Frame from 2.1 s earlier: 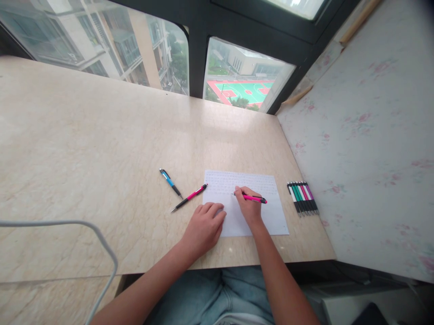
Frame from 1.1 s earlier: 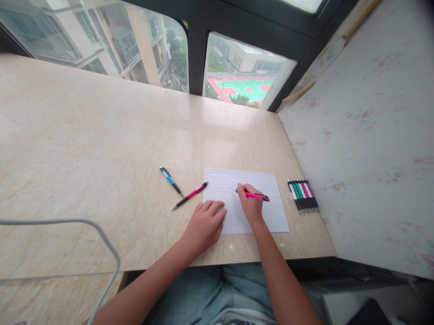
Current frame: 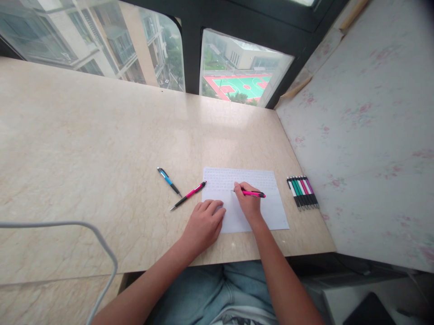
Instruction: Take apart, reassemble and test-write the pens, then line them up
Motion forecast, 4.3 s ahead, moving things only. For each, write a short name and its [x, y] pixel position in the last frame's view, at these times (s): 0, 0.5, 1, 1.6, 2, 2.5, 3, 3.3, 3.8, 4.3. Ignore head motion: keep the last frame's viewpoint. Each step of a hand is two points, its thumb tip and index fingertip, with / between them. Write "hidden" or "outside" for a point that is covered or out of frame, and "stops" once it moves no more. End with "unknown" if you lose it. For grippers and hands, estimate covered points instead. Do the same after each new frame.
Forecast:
pink and black pen: [251, 193] [251, 193] [251, 193] [263, 191] [266, 205] [270, 207] [272, 208] [269, 207] [274, 202] [296, 192]
right hand: [237, 184]/[238, 196] [238, 184]/[239, 196] [238, 184]/[240, 196] [257, 179]/[247, 187] [256, 195]/[267, 182] [260, 194]/[266, 183] [260, 195]/[267, 183] [258, 195]/[266, 183] [265, 196]/[264, 190] [288, 193]/[289, 190]

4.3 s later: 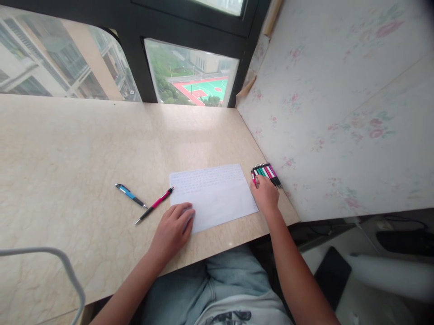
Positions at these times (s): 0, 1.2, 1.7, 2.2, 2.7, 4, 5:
pink and black pen: [155, 206] [155, 206] [155, 206] [164, 203] [180, 209] [179, 215] [176, 211]
left hand: [191, 219]/[195, 214] [191, 220]/[196, 215] [190, 220]/[196, 215] [161, 207]/[163, 205] [181, 210]/[178, 207] [185, 215]/[188, 216] [181, 209]/[184, 209]
right hand: [254, 183]/[255, 180] [258, 181]/[260, 186] [243, 191]/[243, 194] [231, 200]/[231, 203] [206, 211]/[200, 222] [203, 216]/[203, 213] [210, 208]/[209, 209]

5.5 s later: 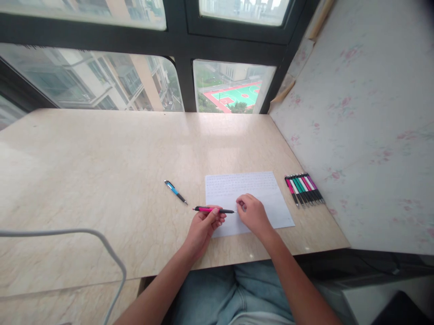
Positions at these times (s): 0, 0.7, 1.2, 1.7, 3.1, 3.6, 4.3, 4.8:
right hand: [241, 205]/[236, 206] [238, 207]/[234, 218] [243, 204]/[241, 196] [235, 201]/[232, 202] [234, 211]/[230, 222] [235, 212]/[235, 225] [234, 219]/[235, 214] [238, 212]/[234, 219]

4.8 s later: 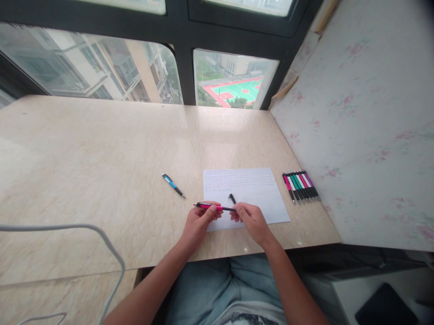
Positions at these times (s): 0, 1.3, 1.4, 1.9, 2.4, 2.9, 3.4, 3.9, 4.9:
pink and black pen: [210, 206] [202, 200] [202, 201] [203, 201] [203, 201] [208, 206] [202, 202] stops
black pen tube: [229, 209] [247, 195] [244, 195] [242, 196] [237, 203] [233, 207] [245, 197] [235, 196] [235, 196]
thin pen refill: hidden [238, 192] [236, 192] [231, 193] [225, 202] [222, 206] [222, 201] [228, 205] [224, 203]
left hand: [215, 206]/[219, 206] [207, 199]/[210, 199] [208, 199]/[211, 199] [208, 200]/[212, 199] [208, 200]/[212, 200] [212, 205]/[217, 205] [206, 201]/[210, 201] [211, 203]/[216, 203] [211, 202]/[212, 200]
right hand: [236, 207]/[232, 213] [253, 199]/[251, 198] [251, 198]/[249, 197] [248, 200]/[247, 199] [244, 205]/[243, 205] [242, 210]/[239, 209] [254, 200]/[252, 202] [245, 197]/[242, 199] [247, 197]/[246, 199]

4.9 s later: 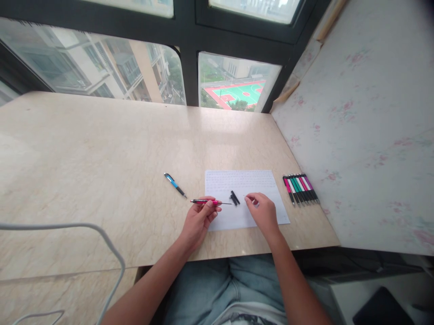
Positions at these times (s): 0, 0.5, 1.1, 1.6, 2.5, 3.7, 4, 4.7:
pink and black pen: [205, 202] [213, 205] [211, 206] [215, 208] [211, 206] [250, 198] stops
thin pen refill: [225, 203] [229, 213] [244, 201] stops
left hand: [213, 201]/[213, 200] [221, 207]/[221, 206] [219, 205]/[218, 204] [222, 211]/[220, 210] [219, 208]/[218, 208] [222, 214]/[223, 214] [227, 221]/[229, 226] [232, 223]/[233, 227]
right hand: [248, 198]/[246, 200] [233, 214]/[229, 217] [249, 203]/[246, 204] [228, 208]/[221, 212] [251, 200]/[246, 199] [259, 206]/[261, 214] [245, 221]/[250, 235] [259, 206]/[256, 209]

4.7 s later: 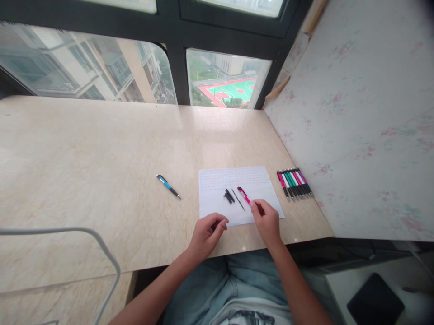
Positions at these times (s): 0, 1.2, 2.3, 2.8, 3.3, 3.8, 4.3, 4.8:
pink and black pen: [244, 196] [210, 208] [208, 207] stops
left hand: [226, 222]/[227, 227] [214, 210]/[216, 215] [212, 209]/[213, 208] [212, 208]/[213, 207] [210, 207]/[211, 205] [211, 207]/[212, 205] [213, 209]/[215, 208] [210, 208]/[211, 207]
right hand: [252, 204]/[250, 206] [244, 203]/[238, 200] [228, 208]/[224, 211] [234, 205]/[230, 206] [225, 219]/[219, 214] [228, 212]/[225, 213] [224, 212]/[221, 215] [243, 207]/[243, 206]

